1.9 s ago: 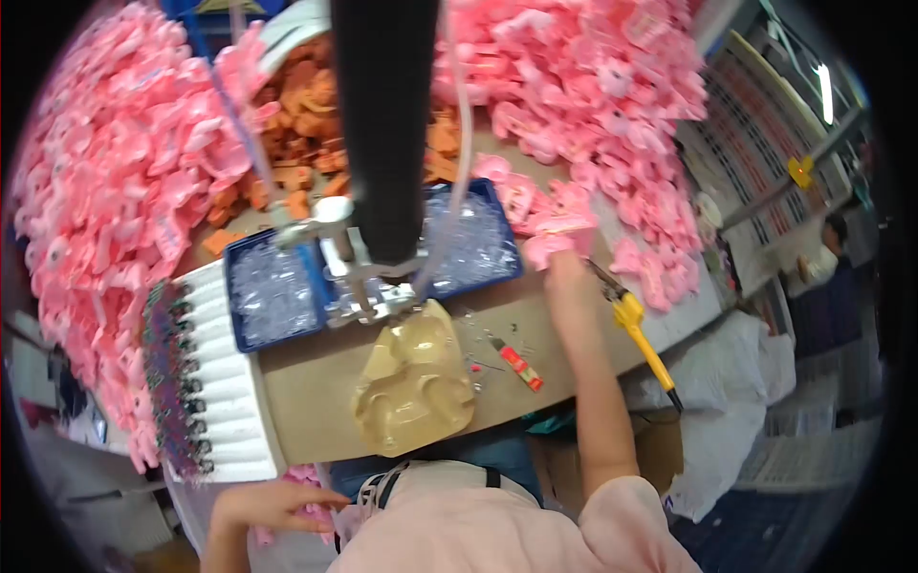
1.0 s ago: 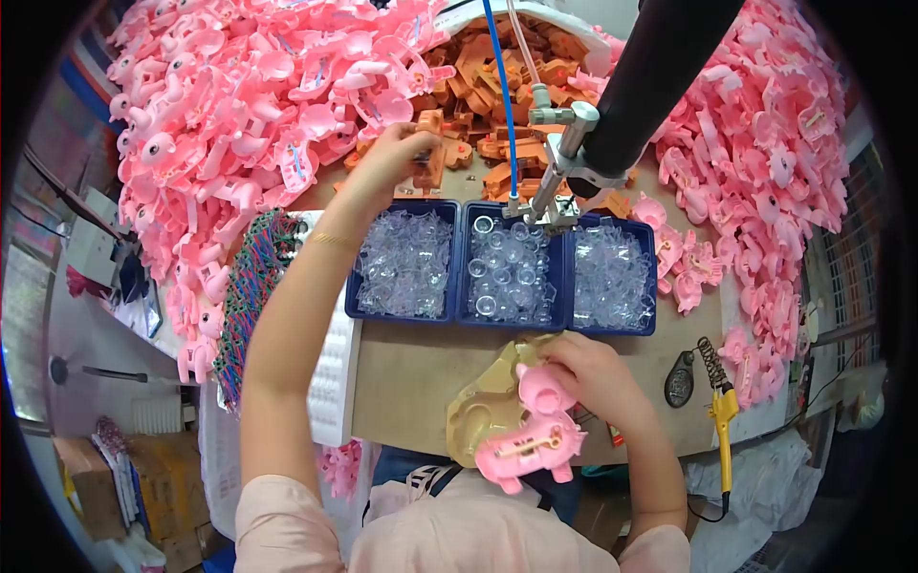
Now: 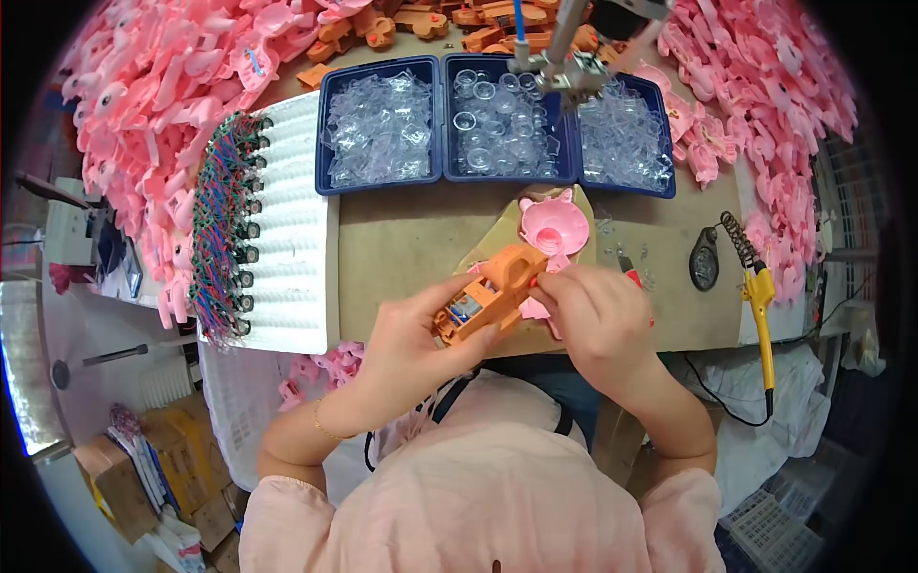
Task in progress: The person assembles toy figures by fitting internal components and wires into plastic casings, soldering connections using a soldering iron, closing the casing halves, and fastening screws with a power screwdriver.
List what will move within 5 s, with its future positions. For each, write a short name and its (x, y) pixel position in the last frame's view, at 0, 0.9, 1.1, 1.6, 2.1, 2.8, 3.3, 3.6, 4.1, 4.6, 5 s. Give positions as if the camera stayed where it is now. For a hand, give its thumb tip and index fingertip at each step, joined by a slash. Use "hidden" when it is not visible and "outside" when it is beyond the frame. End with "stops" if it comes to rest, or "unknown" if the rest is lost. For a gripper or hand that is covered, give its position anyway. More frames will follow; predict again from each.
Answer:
orange gearbox module: (488, 294) (513, 313) (511, 287) (526, 305) (543, 277) (533, 278) stops
multicolored wire harness with small speaker: hidden hidden hidden hidden hidden hidden (215, 237) (175, 261) (518, 274) (447, 311) (444, 294)
left hand: (491, 332)/(479, 280) (501, 357)/(511, 298) (486, 285)/(514, 279) (503, 307)/(540, 301) (537, 315)/(520, 270) (199, 242)/(199, 241) (218, 244)/(210, 230) (148, 242)/(157, 221) (463, 315)/(472, 290) (412, 290)/(430, 282) (427, 307)/(435, 291)
right hand: (540, 302)/(544, 285) (555, 335)/(551, 274) (545, 338)/(551, 234) (536, 339)/(560, 238) (564, 329)/(570, 227) (578, 258)/(578, 223) (591, 266)/(581, 245) (554, 301)/(545, 288) (534, 285)/(531, 222) (482, 385)/(494, 361) (480, 357)/(483, 326)

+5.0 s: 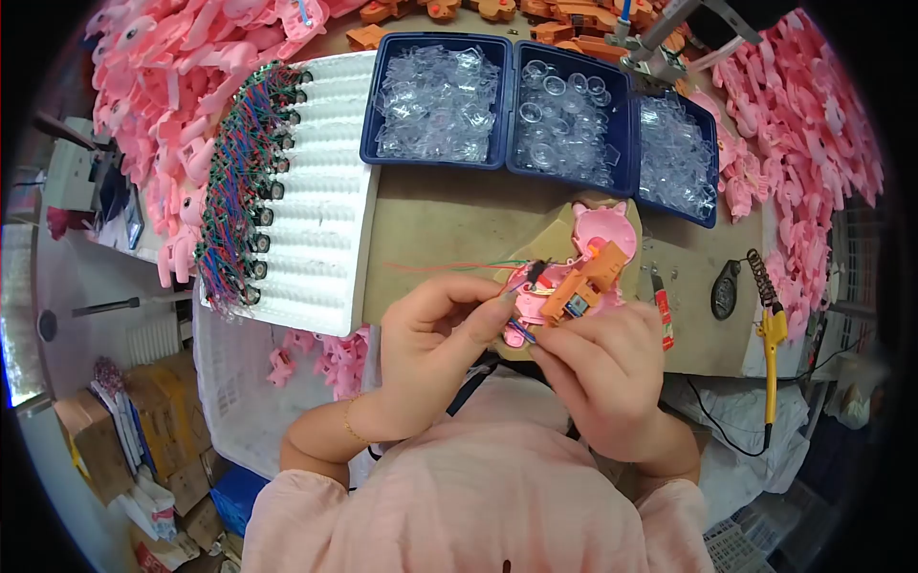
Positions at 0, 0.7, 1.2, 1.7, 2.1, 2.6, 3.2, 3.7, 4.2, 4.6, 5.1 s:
multicolored wire harness with small speaker: (516, 297) (530, 284) (453, 241) (471, 270) (460, 287) (543, 321) (553, 316) (576, 356) (474, 300) (486, 287) (513, 317)
yellow soldering iron: (772, 332) (772, 332) (772, 332) (772, 332) (775, 325) (702, 350) (675, 314) (659, 290) (755, 359) (730, 356) (683, 401)
left hand: (500, 309)/(506, 292) (527, 313)/(537, 303) (454, 256)/(455, 240) (482, 258)/(482, 255) (458, 280)/(454, 259) (555, 334)/(562, 313) (557, 318)/(558, 313) (560, 362)/(562, 345) (440, 249)/(443, 233) (516, 330)/(522, 319) (527, 317)/(529, 310)
right hand: (538, 365)/(555, 336) (556, 310)/(562, 295) (503, 193)/(509, 176) (752, 371)/(761, 360) (782, 336)/(801, 314) (638, 384)/(664, 372) (585, 330)/(633, 337) (576, 333)/(617, 322) (756, 403)/(786, 368) (737, 382)/(754, 357) (680, 454)/(722, 402)

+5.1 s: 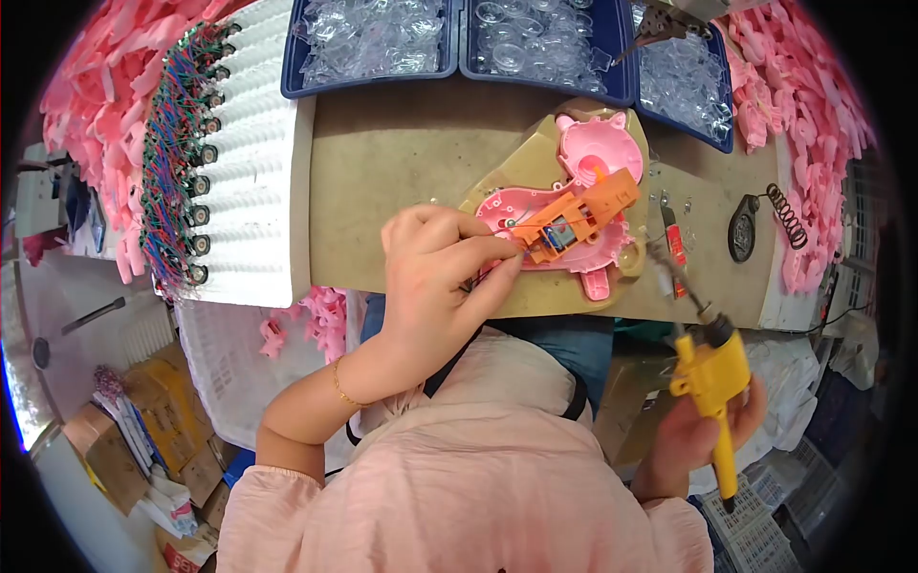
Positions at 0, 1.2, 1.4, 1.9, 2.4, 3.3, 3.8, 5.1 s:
multicolored wire harness with small speaker: (485, 265) (483, 271) (483, 271) (487, 269) (503, 253) (501, 261) (505, 239) (502, 263)
yellow soldering iron: (711, 372) (595, 390) (591, 386) (629, 402) (679, 382) (645, 369) (732, 356) (648, 381)
left hand: (504, 264)/(506, 254) (513, 264)/(507, 260) (513, 264)/(509, 256) (517, 261)/(511, 258) (524, 260)/(522, 245) (530, 256)/(522, 247) (522, 261)/(518, 229) (527, 264)/(520, 271)
right hand: (704, 439)/(753, 371) (576, 436)/(613, 410) (577, 429)/(614, 407) (588, 448)/(637, 415) (640, 467)/(716, 405) (624, 427)/(655, 353) (706, 434)/(756, 370) (613, 439)/(678, 396)

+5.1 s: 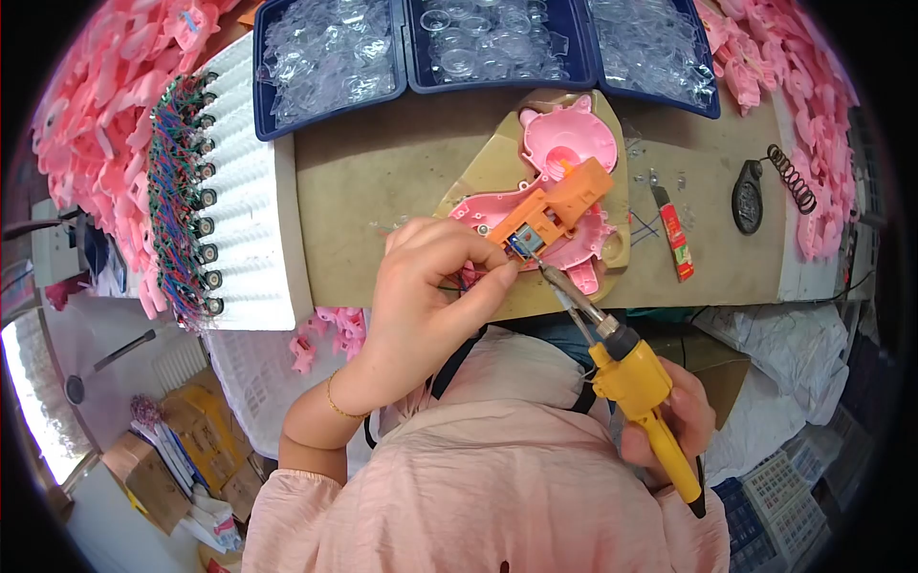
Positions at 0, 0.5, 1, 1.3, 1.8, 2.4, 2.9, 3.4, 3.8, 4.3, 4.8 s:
orange gearbox module: (551, 212) (551, 212) (551, 212) (551, 212) (551, 212) (551, 212) (551, 212) (528, 216) (537, 194) stops
multicolored wire harness with small speaker: (470, 272) (469, 270) (469, 271) (469, 271) (469, 270) (439, 252) (444, 243) (484, 229) (422, 225) stops
yellow soldering iron: (631, 380) (624, 374) (631, 377) (635, 377) (634, 375) (724, 348) (759, 335) (746, 309) (709, 342) (673, 339) (672, 347)
right hand: (607, 438)/(669, 393) (611, 427)/(653, 385) (607, 440)/(669, 399) (608, 437)/(678, 392) (606, 435)/(674, 394) (708, 410)/(752, 354) (750, 379)/(783, 351) (744, 358)/(774, 323) (692, 418)/(751, 353) (650, 400)/(707, 356) (643, 402)/(685, 352)

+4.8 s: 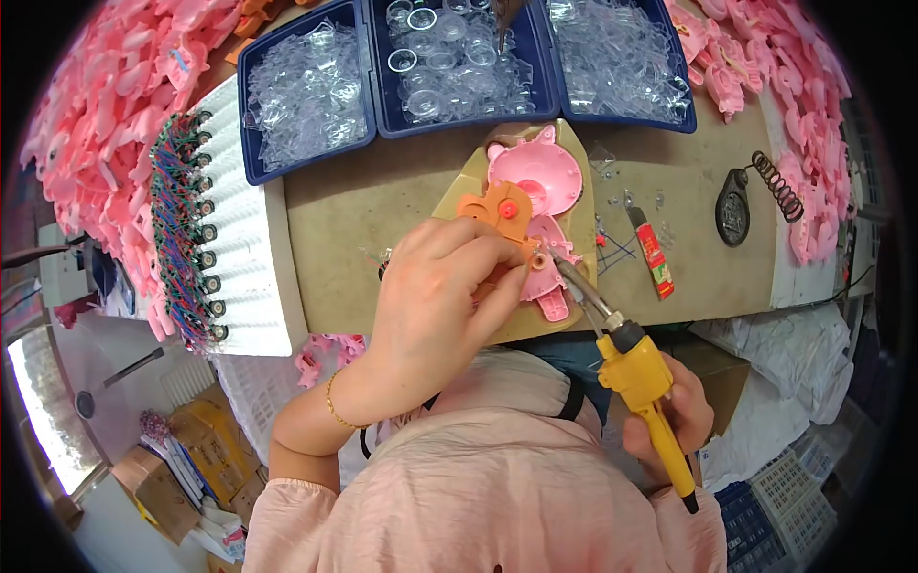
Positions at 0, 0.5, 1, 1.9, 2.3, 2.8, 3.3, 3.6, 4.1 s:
orange gearbox module: (498, 226) (498, 226) (498, 226) (472, 210) (507, 278) hidden hidden hidden (429, 343)
multicolored wire harness with small speaker: (389, 265) (389, 282) (389, 299) (336, 208) (413, 222) (391, 223) (402, 230) (405, 229) (367, 218)
yellow soldering iron: (635, 372) (785, 330) (798, 262) stops
left hand: (512, 276)/(509, 267) (513, 281)/(510, 268) (339, 276)/(339, 263) (339, 209)/(364, 206) (423, 297)/(424, 267) (417, 310)/(406, 285) (418, 312)/(417, 282) (403, 334)/(417, 284) (415, 329)/(420, 289)
right hand: (611, 423)/(651, 377) (771, 375)/(800, 341) (758, 285)/(764, 272) (530, 187)/(535, 167) (568, 273)/(564, 255) (436, 306)/(428, 287) (440, 288)/(449, 283) (442, 293)/(451, 284) (397, 223)/(383, 198)

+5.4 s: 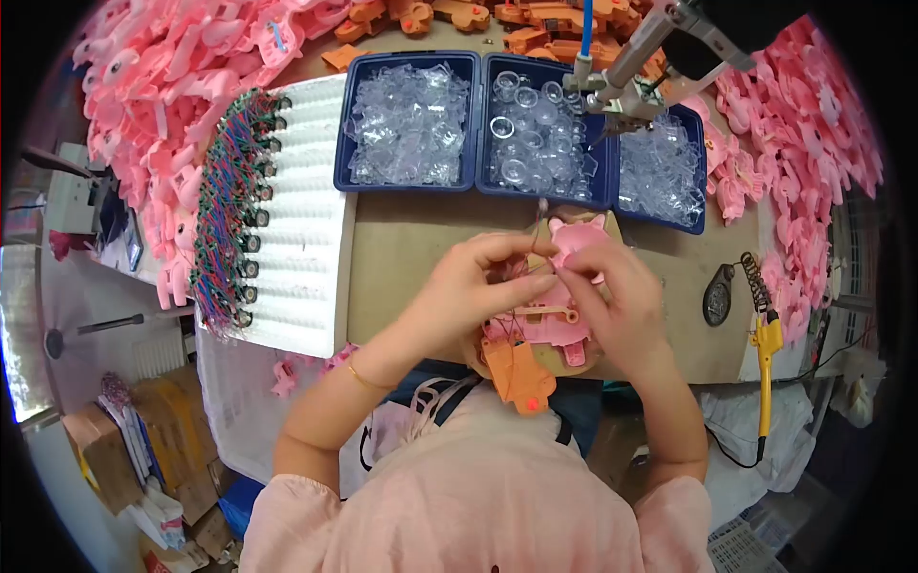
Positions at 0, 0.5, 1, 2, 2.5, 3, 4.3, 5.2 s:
orange gearbox module: (518, 372) (518, 372) (518, 372) (518, 372) (518, 372) (518, 372) (514, 316) (560, 311)
multicolored wire harness with small speaker: (536, 246) (553, 251) (527, 296) (548, 273) (547, 275) (545, 273) (501, 263) (501, 263)
left hand: (538, 278)/(539, 269) (546, 270)/(547, 257) (530, 286)/(531, 256) (531, 284)/(531, 269) (529, 283)/(529, 269) (543, 285)/(542, 267) (474, 357)/(489, 333) (532, 329)/(535, 298)
right hand: (564, 279)/(568, 270) (596, 255)/(591, 225) (583, 349)/(585, 335) (546, 317)/(539, 301) (543, 314)/(540, 301) (542, 306)/(540, 298) (561, 355)/(540, 288) (589, 309)/(592, 278)

